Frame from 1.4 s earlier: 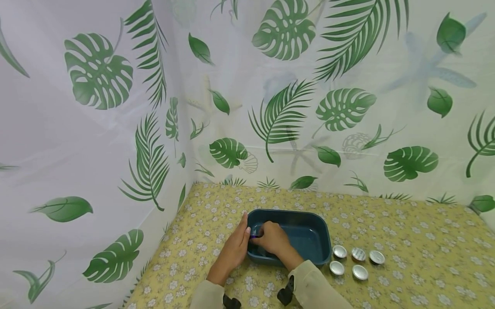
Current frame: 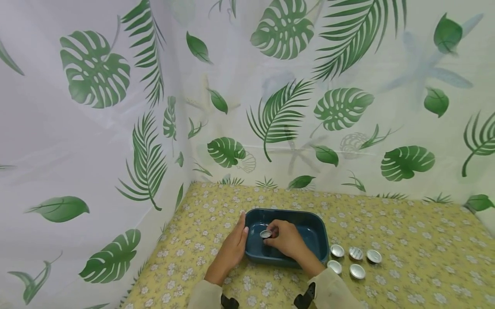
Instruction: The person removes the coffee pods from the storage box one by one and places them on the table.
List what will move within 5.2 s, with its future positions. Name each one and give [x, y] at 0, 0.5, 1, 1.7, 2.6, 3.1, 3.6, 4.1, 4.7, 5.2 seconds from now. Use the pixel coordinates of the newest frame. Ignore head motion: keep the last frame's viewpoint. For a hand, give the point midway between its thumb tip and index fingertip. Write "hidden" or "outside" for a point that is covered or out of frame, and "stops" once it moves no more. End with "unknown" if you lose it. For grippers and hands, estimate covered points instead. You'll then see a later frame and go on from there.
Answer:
coffee pod with silver foil lid: [266, 234] [270, 233] [277, 231] [289, 234] [307, 241] [319, 248] [333, 258] [345, 265] [368, 273] [380, 277]
right hand: [271, 230] [275, 229] [281, 227] [292, 230] [309, 236] [319, 241] [332, 249] [341, 255] [363, 262] [374, 264]

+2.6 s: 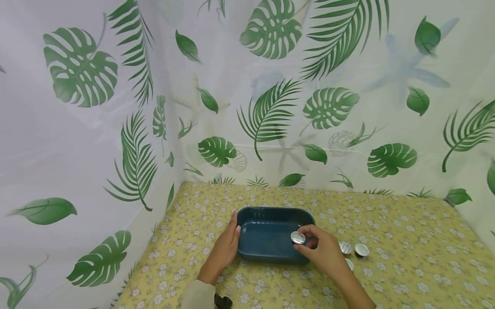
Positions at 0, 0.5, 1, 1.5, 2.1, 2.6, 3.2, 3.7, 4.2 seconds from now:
coffee pod with silver foil lid: [298, 238] [309, 244] [323, 253] [334, 259] [356, 266] [367, 269] [366, 273] [364, 269] [363, 266]
right hand: [299, 233] [310, 237] [321, 245] [331, 250] [351, 255] [362, 258] stops

